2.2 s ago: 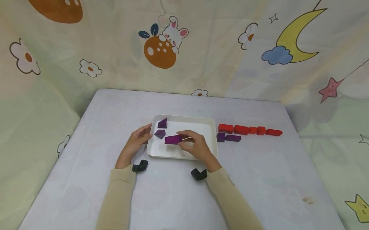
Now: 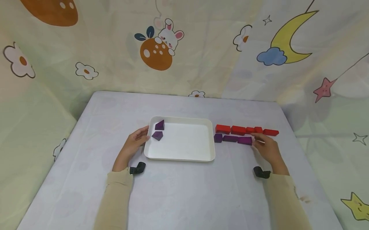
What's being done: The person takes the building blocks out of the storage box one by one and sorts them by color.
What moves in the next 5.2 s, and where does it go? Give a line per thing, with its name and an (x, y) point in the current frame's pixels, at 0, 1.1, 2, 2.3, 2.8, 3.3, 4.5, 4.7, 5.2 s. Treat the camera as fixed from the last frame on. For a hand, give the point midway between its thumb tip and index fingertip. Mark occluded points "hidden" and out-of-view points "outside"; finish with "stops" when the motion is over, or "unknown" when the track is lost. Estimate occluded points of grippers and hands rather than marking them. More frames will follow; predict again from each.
dark purple irregular quadrilateral block: (160, 126) (160, 126) (160, 126) (160, 126) (167, 123) (190, 124) (260, 138) stops
right hand: (254, 139) (201, 121) (168, 123) (164, 124) (170, 122) (195, 122) (266, 135) stops

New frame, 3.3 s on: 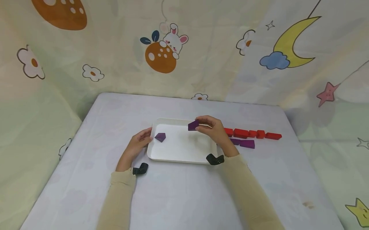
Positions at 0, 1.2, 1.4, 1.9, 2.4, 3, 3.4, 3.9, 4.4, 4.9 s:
dark purple irregular quadrilateral block: (193, 126) (262, 141) stops
purple pentagonal block: (161, 137) (161, 137) (161, 137) (161, 137) (161, 137) (161, 137) (161, 137) (160, 137) (168, 136) (198, 136)
right hand: (198, 124) (268, 138) (269, 140) (271, 139) (234, 135) (190, 134) (173, 136) (162, 137) (171, 135) (203, 134)

